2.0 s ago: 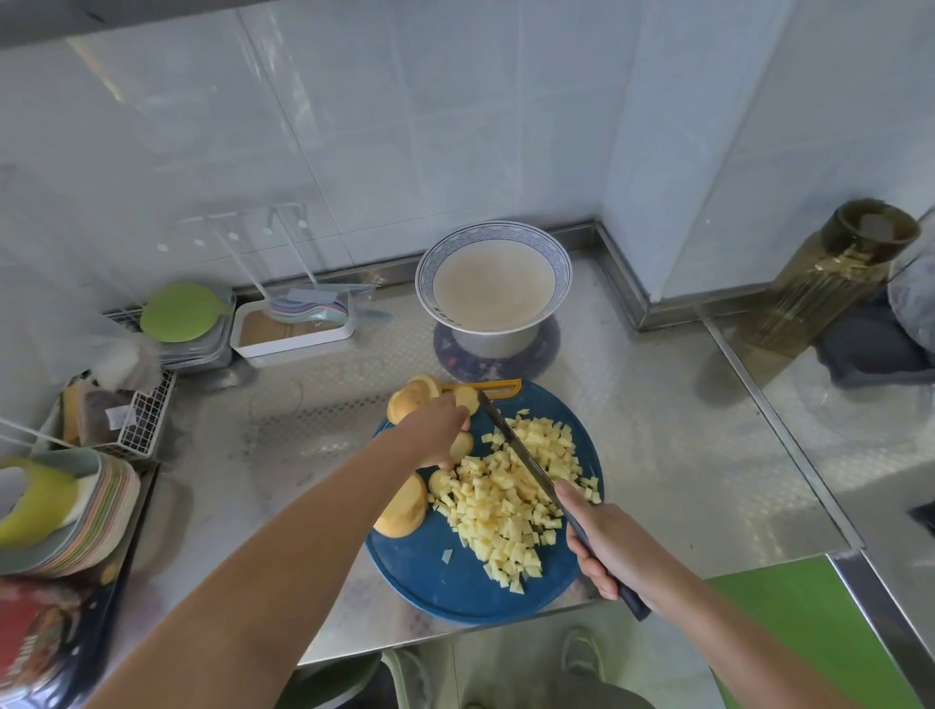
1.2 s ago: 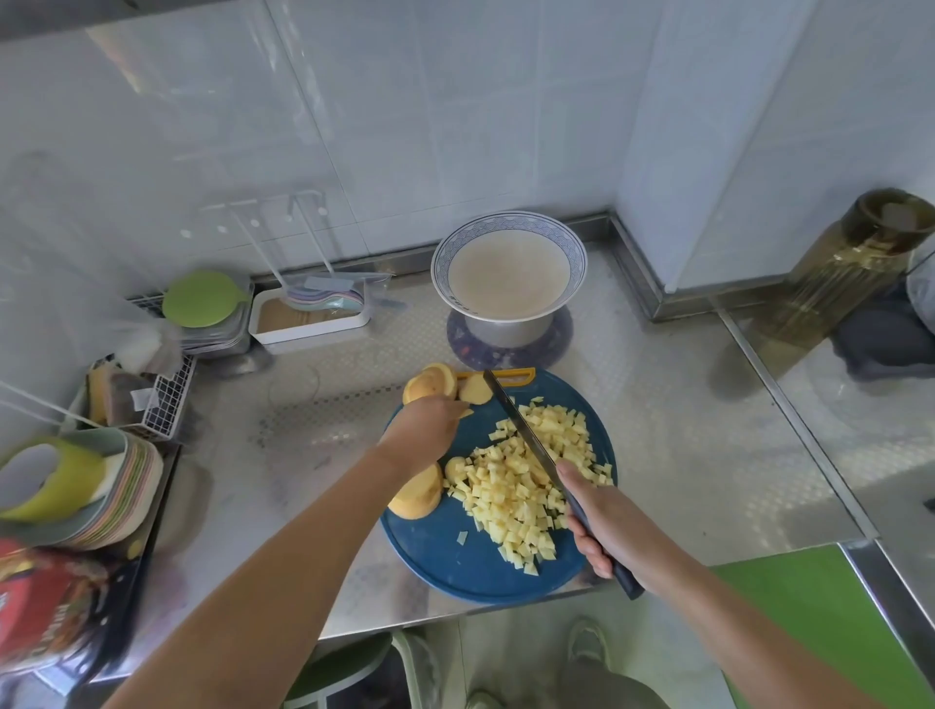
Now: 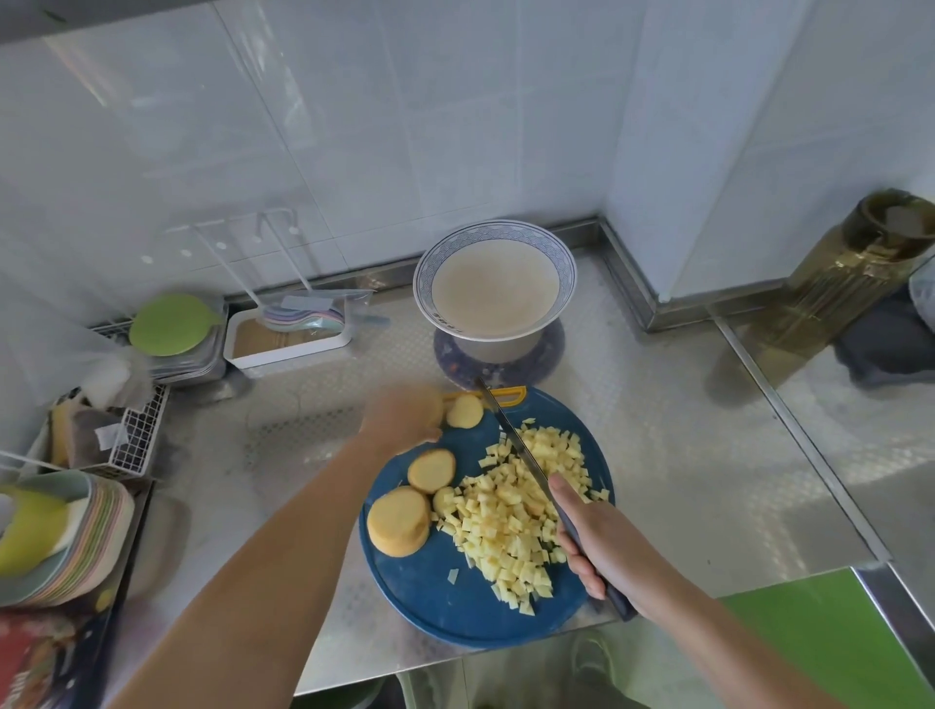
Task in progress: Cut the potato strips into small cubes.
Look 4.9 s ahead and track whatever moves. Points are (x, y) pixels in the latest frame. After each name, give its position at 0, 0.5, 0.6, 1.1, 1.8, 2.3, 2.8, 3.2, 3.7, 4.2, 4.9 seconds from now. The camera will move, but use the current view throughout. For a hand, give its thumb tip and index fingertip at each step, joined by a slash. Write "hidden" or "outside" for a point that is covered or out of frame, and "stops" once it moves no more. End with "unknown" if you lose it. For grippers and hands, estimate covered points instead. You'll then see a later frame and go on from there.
black kitchen knife: (544, 481) (533, 486) (533, 488) (529, 493) (522, 489) (517, 488) (525, 481) (535, 486) (528, 485) (526, 481) (562, 481)
round potato slice: (431, 469) (431, 469) (431, 469) (431, 469) (431, 469) (431, 469) (431, 469) (442, 467) (399, 503) (411, 510) (404, 511)
domed stack of potato slices: (416, 416) (417, 418) (415, 417) (409, 444) (405, 441) (406, 441) (403, 442) stops
left hand: (441, 435)/(404, 389) (428, 450)/(406, 399) (426, 447)/(406, 397) (400, 485)/(412, 415) (415, 470)/(403, 409) (416, 455)/(419, 404) (428, 492)/(459, 428) (433, 490)/(456, 447) (401, 503)/(426, 483) (424, 529)/(409, 480) (453, 407)/(452, 408)
right hand: (545, 478)/(578, 559) (537, 485)/(570, 563) (537, 487)/(568, 566) (529, 492)/(560, 568) (524, 491)/(553, 566) (520, 490)/(550, 567) (530, 484)/(557, 561) (537, 485)/(563, 565) (532, 485)/(558, 564) (528, 481)/(555, 559) (561, 479)/(584, 554)

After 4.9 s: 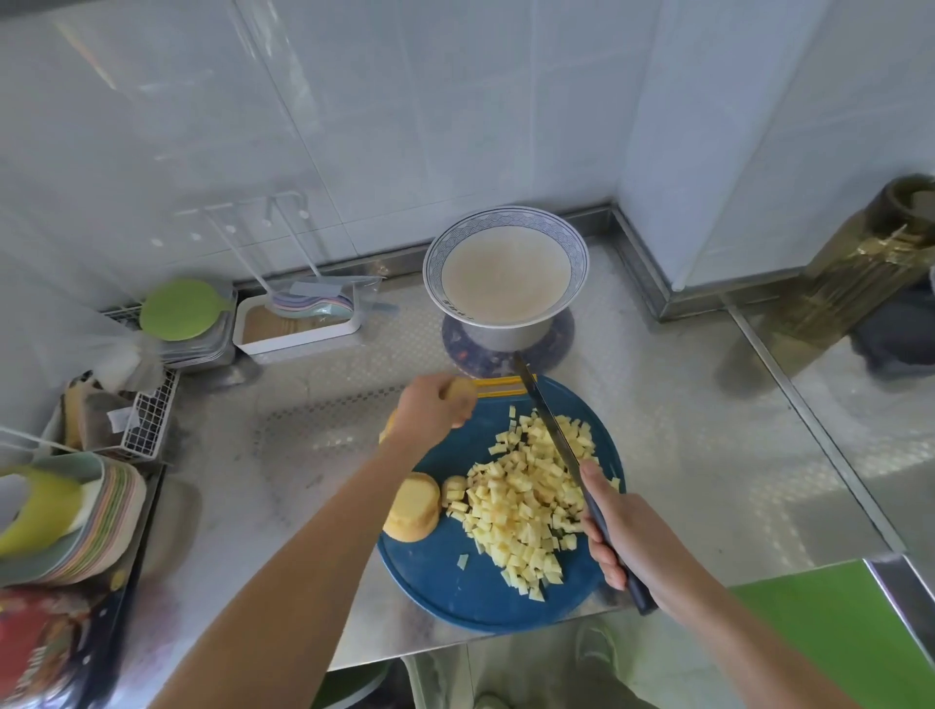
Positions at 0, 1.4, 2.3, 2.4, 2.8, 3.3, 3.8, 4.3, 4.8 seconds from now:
black kitchen knife: (574, 468) (490, 587) (476, 562) (471, 559) (449, 564) (457, 562) (472, 567) (483, 569) (451, 575)
small potato slice: (459, 392) (401, 502) hidden hidden hidden hidden hidden hidden hidden
wide stack of potato slices: (412, 509) (404, 519) (410, 531) (404, 533) (414, 522) stops
left hand: (462, 394)/(462, 395) (433, 516)/(375, 491) (448, 540)/(395, 481) (442, 530)/(399, 482) (416, 515)/(399, 499) stops
right hand: (573, 466)/(596, 541) (491, 579)/(531, 676) (474, 551)/(519, 624) (471, 551)/(515, 624) (447, 576)/(477, 630) (457, 568)/(500, 634) (467, 565)/(491, 648) (481, 567)/(509, 647) (451, 580)/(491, 651)

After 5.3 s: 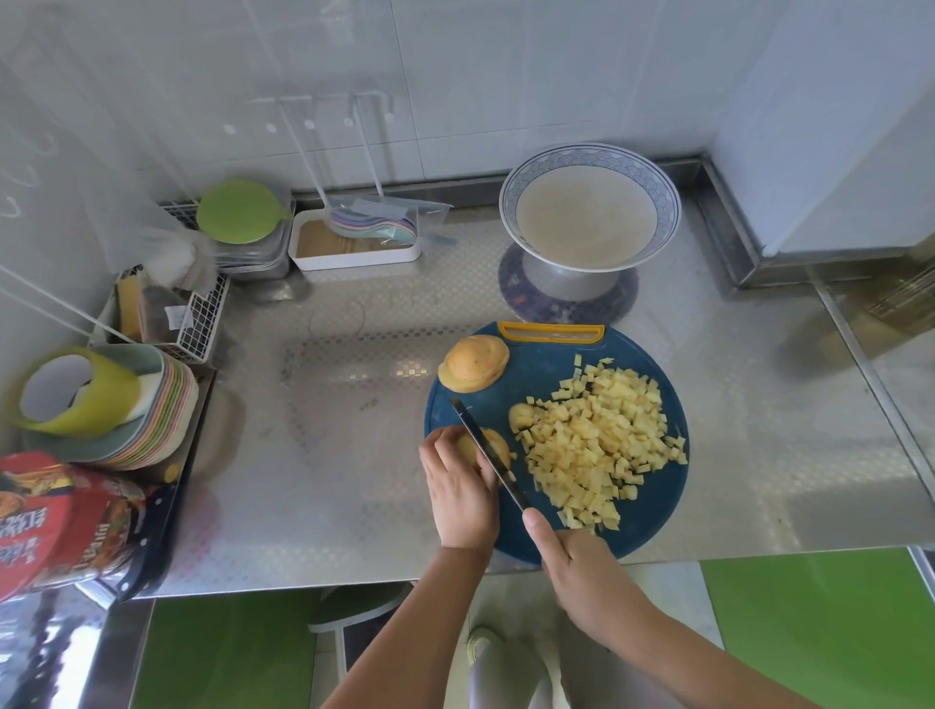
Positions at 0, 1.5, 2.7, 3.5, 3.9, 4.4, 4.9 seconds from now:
black kitchen knife: (520, 500) (521, 499) (506, 500) (507, 495) (505, 492) (489, 464) (488, 457)
left hand: (482, 442)/(464, 429) (467, 442)/(462, 428) (472, 453)/(459, 433) (469, 453)/(457, 429) (472, 458)/(457, 431) (465, 448)/(457, 429) (463, 446)/(456, 433)
right hand: (525, 517)/(551, 579) (522, 493)/(562, 561) (513, 500)/(547, 574) (512, 491)/(541, 556) (508, 495)/(540, 561) (489, 456)/(522, 521) (490, 456)/(516, 521)

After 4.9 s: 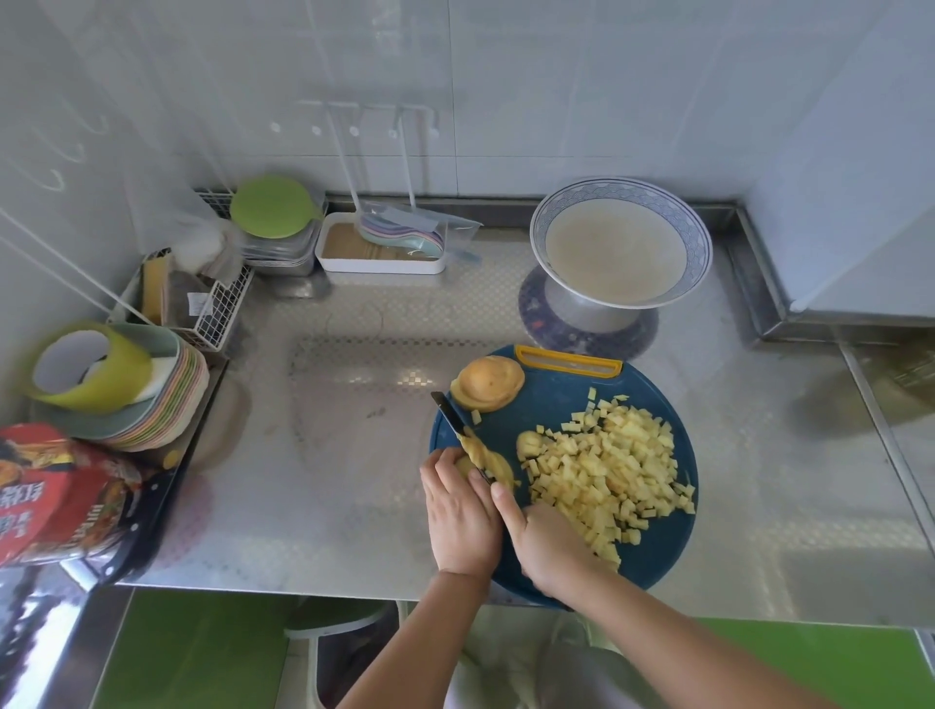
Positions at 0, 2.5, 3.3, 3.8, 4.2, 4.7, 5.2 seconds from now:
black kitchen knife: (492, 482) (492, 515) (507, 494) (505, 500) (484, 529) (480, 521) (479, 519)
left hand: (468, 469)/(462, 454) (455, 477)/(449, 460) (447, 472)/(455, 464) (447, 463)/(455, 461) (447, 478)/(444, 471) (446, 493)/(447, 481) (447, 491)/(444, 480)
right hand: (494, 482)/(514, 553) (492, 516)/(510, 575) (505, 480)/(532, 547) (505, 491)/(543, 559) (491, 535)/(516, 597) (483, 523)/(505, 596) (483, 522)/(507, 592)

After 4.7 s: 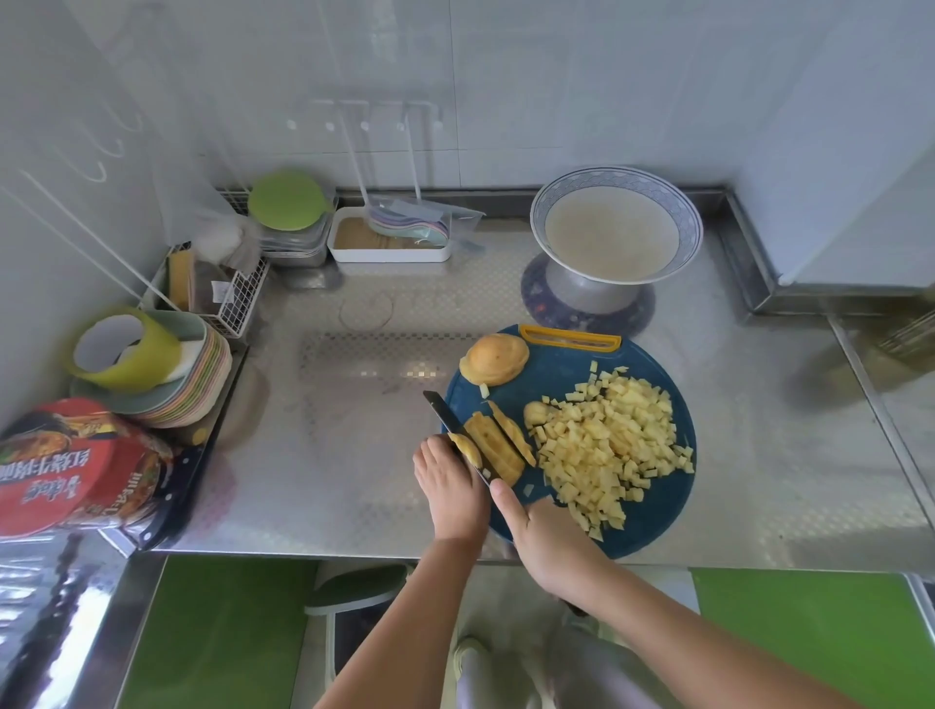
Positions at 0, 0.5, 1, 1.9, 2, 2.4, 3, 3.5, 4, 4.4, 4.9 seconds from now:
black kitchen knife: (492, 479) (491, 479) (497, 473) (517, 472) (519, 472) (513, 476) (508, 478) (529, 493) (576, 490) (586, 480) (570, 466)
wide stack of potato slices: (489, 446) (491, 445) (495, 440) (497, 448) (497, 447) (497, 448) (499, 448) (503, 454) (493, 458) (514, 473) (502, 465)
left hand: (460, 455)/(460, 448) (460, 456)/(457, 449) (458, 443)/(461, 446) (458, 445)/(461, 445) (457, 444)/(461, 445) (458, 439)/(459, 433) (471, 471)/(494, 447) (495, 474)/(519, 418) (468, 428)/(496, 400) (535, 450)/(564, 435) (534, 425)/(533, 422)
right hand: (496, 480)/(518, 548) (495, 481)/(519, 545) (499, 464)/(530, 531) (517, 456)/(540, 520) (518, 455)/(542, 521) (514, 462)/(540, 529) (503, 474)/(547, 526) (526, 497)/(582, 545) (582, 508)/(647, 546) (576, 494)/(642, 529) (556, 482)/(624, 507)

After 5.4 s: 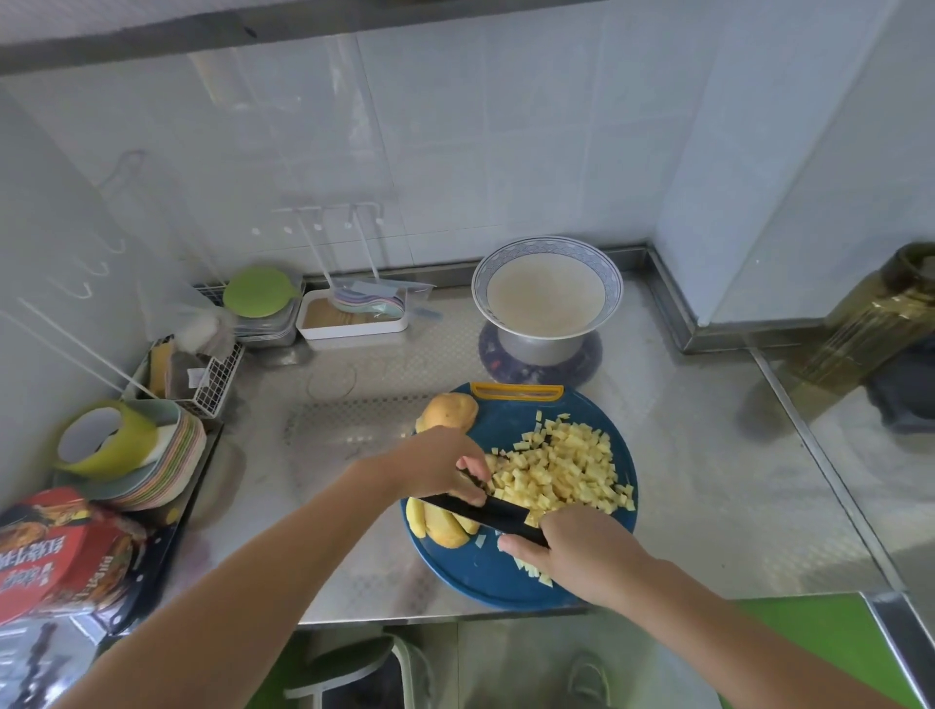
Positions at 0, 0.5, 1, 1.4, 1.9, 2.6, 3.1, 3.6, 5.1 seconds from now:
black kitchen knife: (514, 520) (521, 502) (546, 470) (529, 481) (510, 485) (504, 487) (484, 520) (460, 541) (457, 547)
left hand: (488, 494)/(489, 479) (452, 446)/(456, 444) (450, 490)/(468, 471) (443, 473)/(454, 445) (420, 505)/(411, 507) (437, 507)/(420, 514) (433, 503)/(423, 517) (438, 518)/(412, 529) (431, 522)/(394, 517)
right hand: (498, 536)/(560, 557) (513, 520)/(572, 541) (545, 484)/(603, 523) (527, 496)/(583, 534) (514, 504)/(568, 546) (507, 505)/(563, 544) (483, 522)/(531, 575) (457, 531)/(501, 592) (452, 544)/(465, 601)

